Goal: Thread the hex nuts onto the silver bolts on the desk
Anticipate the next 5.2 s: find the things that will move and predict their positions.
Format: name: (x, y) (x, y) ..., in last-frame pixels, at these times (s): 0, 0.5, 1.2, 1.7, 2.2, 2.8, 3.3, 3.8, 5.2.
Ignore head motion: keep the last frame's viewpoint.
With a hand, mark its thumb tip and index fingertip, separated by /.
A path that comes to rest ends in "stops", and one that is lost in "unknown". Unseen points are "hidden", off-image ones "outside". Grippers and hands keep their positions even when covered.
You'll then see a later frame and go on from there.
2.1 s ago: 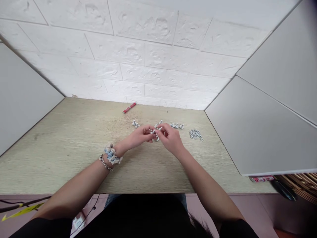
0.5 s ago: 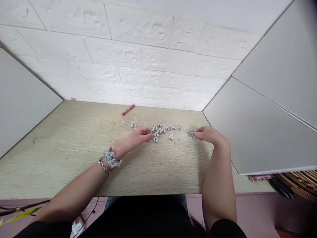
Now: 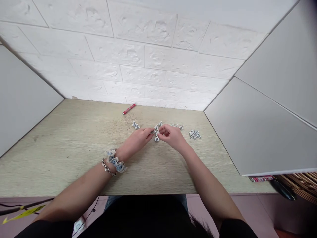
right hand: (158, 135)/(158, 133) (157, 134)/(155, 131) (157, 134)/(153, 132) (156, 133)/(154, 132) (156, 133)/(153, 131) (157, 133)/(152, 130) (158, 132)/(153, 130) (159, 134)/(152, 131) (155, 134)/(156, 133)

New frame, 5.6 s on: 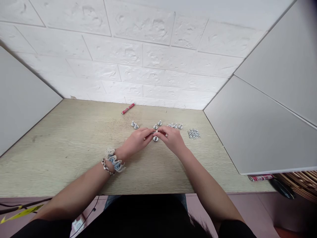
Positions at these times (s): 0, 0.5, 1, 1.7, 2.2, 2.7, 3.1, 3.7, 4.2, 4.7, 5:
left hand: (154, 135)/(156, 133) (153, 134)/(156, 132) (153, 135)/(156, 130) (153, 134)/(155, 130) (154, 135)/(156, 134) (153, 134)/(155, 133) (152, 134)/(154, 133) (153, 134)/(155, 132) (154, 135)/(156, 130) (154, 134)/(155, 126) (152, 127)/(155, 135)
right hand: (154, 134)/(157, 135) (154, 134)/(157, 133) (154, 135)/(154, 133) (155, 134)/(153, 130) (154, 134)/(156, 133) (158, 133)/(156, 131) (158, 132)/(160, 135) (156, 135)/(154, 129) (155, 134)/(154, 130) (156, 132)/(154, 129) (158, 129)/(158, 126)

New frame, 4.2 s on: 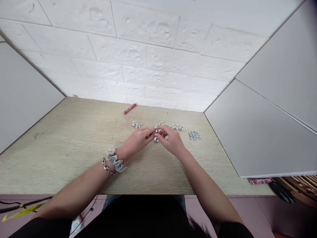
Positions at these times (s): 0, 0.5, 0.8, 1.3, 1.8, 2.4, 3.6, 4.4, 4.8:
left hand: (155, 135)/(158, 130) (156, 134)/(157, 127) (154, 127)/(156, 135) (153, 125)/(151, 136) (153, 127)/(150, 136) (153, 130)/(147, 137) stops
right hand: (156, 135)/(156, 131) (158, 132)/(156, 129) (160, 130)/(160, 126) (158, 132)/(157, 128) (157, 134)/(155, 129) (156, 134)/(155, 133) (159, 133)/(163, 142) (157, 135)/(160, 137) (161, 132)/(163, 142)

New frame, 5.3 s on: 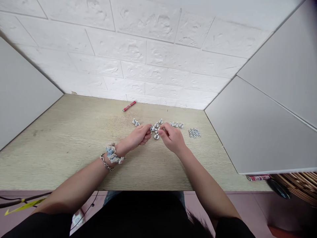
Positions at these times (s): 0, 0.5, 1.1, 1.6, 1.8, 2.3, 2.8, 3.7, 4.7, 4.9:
left hand: (152, 125)/(146, 133) (153, 125)/(147, 133) (153, 126)/(147, 134) (154, 126)/(148, 135) (154, 126)/(148, 135) (154, 126)/(148, 135) (156, 127)/(149, 136) (158, 130)/(152, 141) (154, 126)/(149, 135) (155, 126)/(150, 135)

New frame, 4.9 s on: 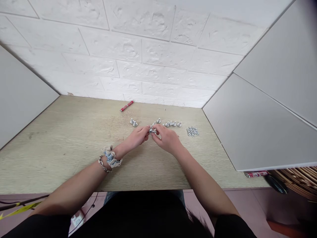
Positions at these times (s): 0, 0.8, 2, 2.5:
silver bolt: (152, 130) (153, 132) (155, 133) (127, 111)
left hand: (152, 126)/(148, 135) (152, 127)/(147, 137) (155, 136)/(159, 131) (131, 112)/(130, 115)
right hand: (153, 134)/(152, 131) (152, 135)/(152, 134) (154, 134)/(157, 137) (152, 135)/(152, 135)

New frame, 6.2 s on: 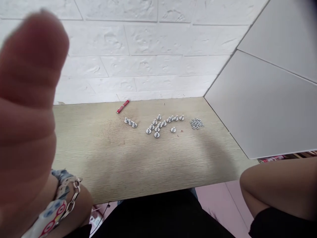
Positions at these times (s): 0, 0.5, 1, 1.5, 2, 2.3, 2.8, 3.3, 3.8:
silver bolt: (157, 134) (157, 134) (157, 134) (157, 134) (158, 134) (158, 117) (160, 119) (148, 115) (153, 115)

